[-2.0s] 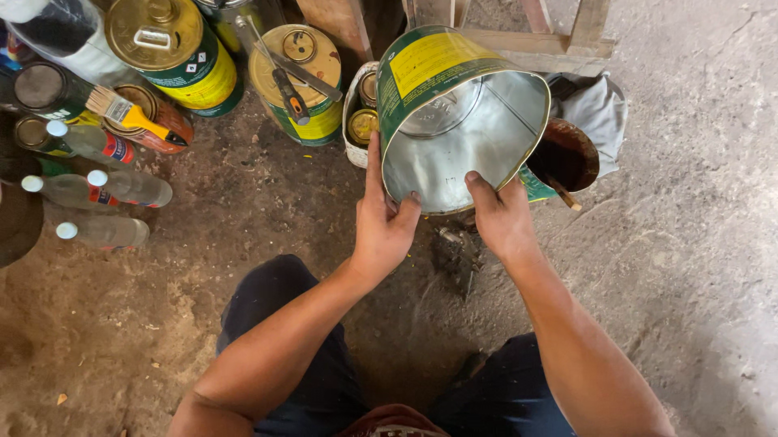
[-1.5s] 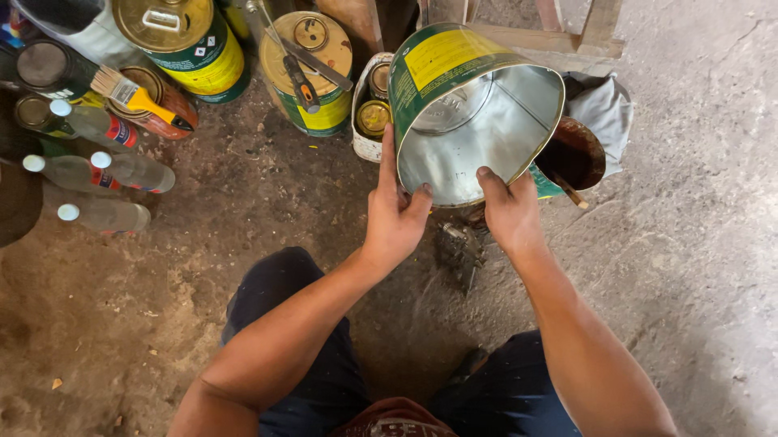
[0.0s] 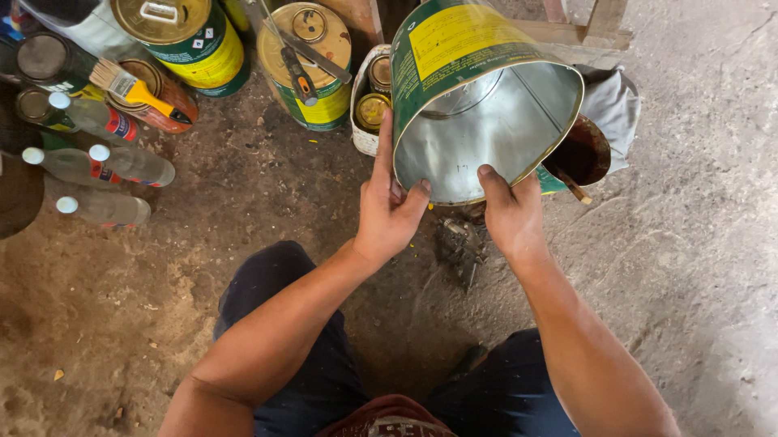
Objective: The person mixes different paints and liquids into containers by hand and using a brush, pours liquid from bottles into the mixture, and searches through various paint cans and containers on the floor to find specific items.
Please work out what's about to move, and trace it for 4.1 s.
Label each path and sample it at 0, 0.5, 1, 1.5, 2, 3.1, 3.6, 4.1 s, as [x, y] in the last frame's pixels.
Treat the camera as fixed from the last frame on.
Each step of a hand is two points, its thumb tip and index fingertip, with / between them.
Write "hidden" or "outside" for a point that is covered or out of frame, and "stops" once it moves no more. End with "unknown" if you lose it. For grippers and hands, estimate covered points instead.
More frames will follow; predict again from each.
empty cut-open green and yellow tin: [484, 104] [483, 110] [484, 114] [481, 117] [473, 117] [468, 134] [475, 144] [453, 144]
left hand: [422, 185]/[379, 115] [428, 184]/[382, 120] [431, 182]/[385, 119] [435, 184]/[384, 122] [430, 180]/[384, 124] [440, 188]/[395, 151] [436, 187]/[419, 160] [426, 179]/[404, 145]
right hand: [486, 170]/[481, 158] [489, 171]/[487, 157] [488, 173]/[489, 154] [488, 173]/[487, 160] [480, 165]/[483, 157] [488, 176]/[490, 168] [510, 177]/[509, 167] [477, 175]/[500, 158]

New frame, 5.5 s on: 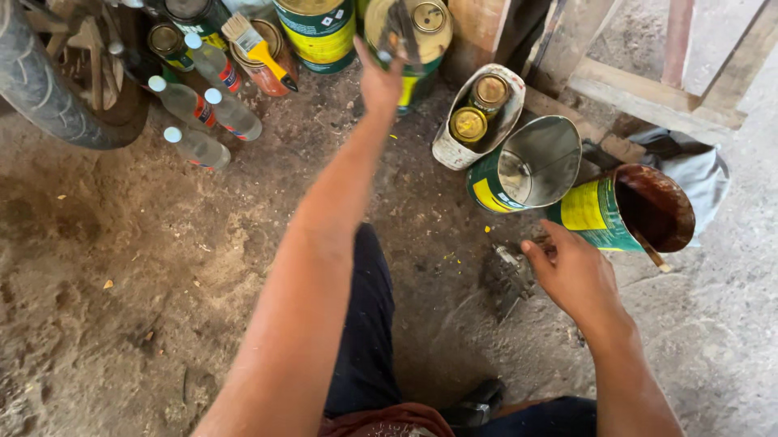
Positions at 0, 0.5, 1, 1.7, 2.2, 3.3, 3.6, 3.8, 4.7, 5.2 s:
large green and yellow can with stained gold top: [411, 46] [411, 46] [411, 46] [406, 43] [386, 27] stops
screwdriver with black and orange handle: [389, 34] [374, 21] [371, 33] [358, 23] stops
flat metal knife blade: [408, 32] [394, 16] [390, 25] [378, 24] [371, 23] stops
cut white plastic container holding two small tins: [479, 117] [479, 117] [479, 117] [479, 117] [488, 118] [438, 87] stops
left hand: [403, 61]/[353, 42] [388, 47]/[362, 29] [379, 57]/[360, 43] [411, 84]/[434, 58] [465, 114]/[454, 97] [546, 168]/[563, 122] [495, 132]/[511, 97] [372, 17]/outside outside outside
right hand: [526, 244]/[545, 223] [517, 242]/[536, 220] [523, 249]/[543, 224] [523, 259]/[544, 232] [536, 269]/[556, 241] [557, 207]/[597, 163] [511, 128]/[521, 118] [507, 19]/outside outside outside

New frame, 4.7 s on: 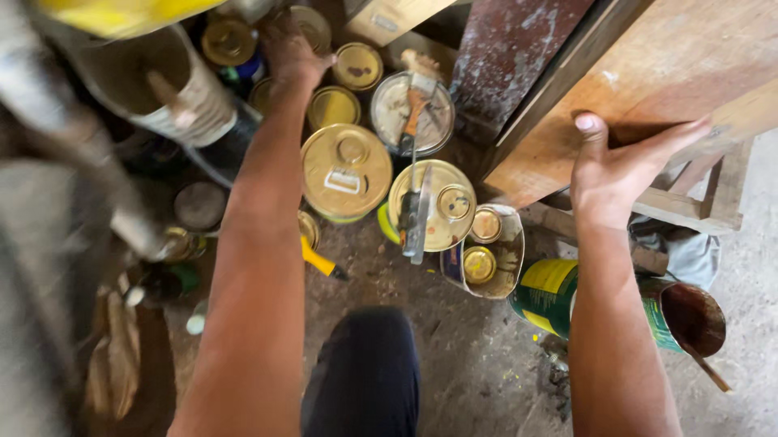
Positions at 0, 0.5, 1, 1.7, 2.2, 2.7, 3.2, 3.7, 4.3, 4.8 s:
orange Hudson can with gold lid: hidden hidden [315, 58] [315, 58] [323, 45] [504, 147] [592, 361] [594, 418] [544, 429] [488, 395]
short maroon can with gold lid: [306, 32] [343, 58] [351, 168] [340, 189] stops
left hand: [334, 58]/[282, 5] [370, 80]/[320, 19] [365, 155]/[318, 113] [306, 76]/[312, 18] [323, 68]/[311, 3] [503, 139]/[485, 44] [611, 356]/[600, 266] [560, 432]/[601, 346] [410, 357]/[393, 360] [499, 409]/[436, 363]
right hand: [589, 137]/[707, 131] [578, 139]/[691, 132] [580, 132]/[696, 121] [587, 144]/[710, 138] [582, 137]/[701, 132] [582, 152]/[680, 122] [502, 369]/[569, 317] [529, 430]/[572, 323] [490, 422]/[542, 339] [472, 421]/[501, 330]

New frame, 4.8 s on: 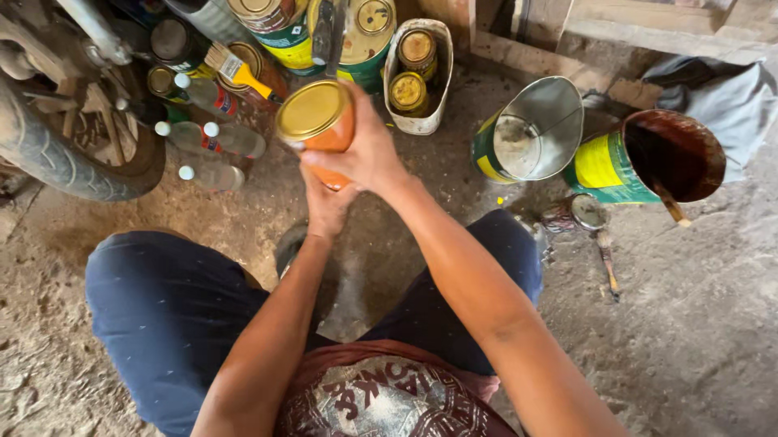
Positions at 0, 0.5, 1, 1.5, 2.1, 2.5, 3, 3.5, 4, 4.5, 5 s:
orange Hudson can with gold lid: [320, 131] [360, 123] [342, 123] [357, 124] [359, 130] [358, 138] [357, 178] [393, 181] stops
short maroon can with gold lid: [259, 11] [259, 11] [259, 11] hidden hidden hidden hidden [272, 5] [272, 22] [267, 28] [262, 33]
left hand: [368, 182]/[317, 142] [354, 187]/[337, 136] [368, 166]/[309, 110] [362, 196]/[319, 131] [369, 195]/[313, 146] [337, 200]/[315, 168] [333, 196]/[316, 192] [286, 33]/outside [287, 3]/[283, 4] [284, 5]/[274, 6] [280, 10]/[269, 13]
right hand: [310, 158]/[345, 82] [350, 137]/[374, 74] [352, 133]/[358, 69] [374, 120]/[349, 66] [361, 129]/[349, 68] [345, 140]/[343, 76] [354, 203]/[347, 144] [398, 210]/[389, 149] [384, 209]/[379, 148] [380, 203]/[370, 153] [380, 202]/[370, 153]

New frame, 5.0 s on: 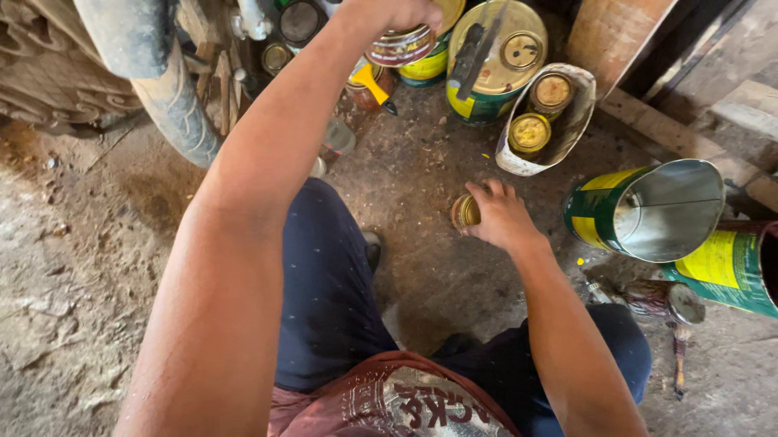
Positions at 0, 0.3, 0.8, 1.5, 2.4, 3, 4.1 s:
short maroon can with gold lid: [400, 41] [426, 76] [500, 220] [488, 215] stops
left hand: [434, 26]/[417, 25] [433, 111]/[430, 70] [477, 250]/[516, 208] outside outside outside outside
right hand: [467, 236]/[469, 184] [471, 233]/[482, 176] [525, 194]/[535, 166] outside outside [649, 1]/outside outside

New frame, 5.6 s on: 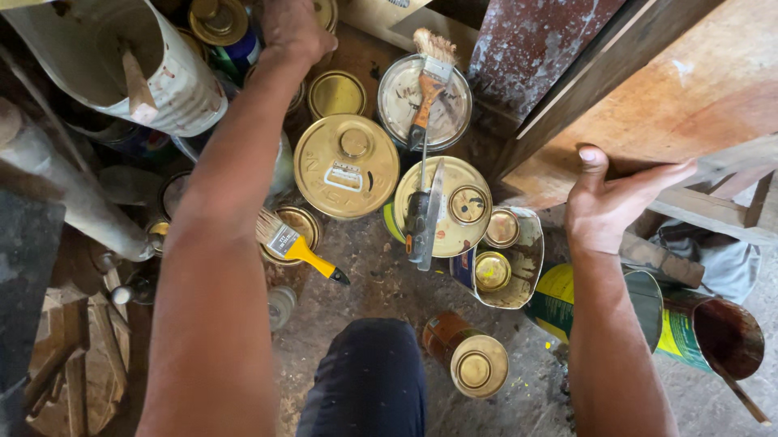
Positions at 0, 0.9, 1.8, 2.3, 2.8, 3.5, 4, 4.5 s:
small can with brown-spotted gold lid: [316, 16] [317, 38] [306, 58] hidden hidden hidden hidden hidden
cut white plastic jug with a wooden stick: [128, 67] [128, 67] [129, 56] [305, 67] [321, 11] [310, 65] stops
small can with ringed gold lid: hidden hidden hidden [121, 81] [121, 81] [180, 55] [256, 153] [540, 423]
left hand: [335, 44]/[306, 7] [330, 59]/[303, 26] [121, 84]/[126, 93] [258, 147]/[248, 126] [267, 31]/[257, 53] [178, 29]/[142, 23] [287, 136]/[195, 78] [490, 390]/[497, 316]
right hand: [586, 168]/[690, 173] [585, 165]/[688, 168] [578, 157]/[678, 146] [584, 153]/[681, 150] [591, 153]/[692, 146] [597, 164]/[700, 166] [491, 287]/[535, 256] [508, 352]/[519, 314]

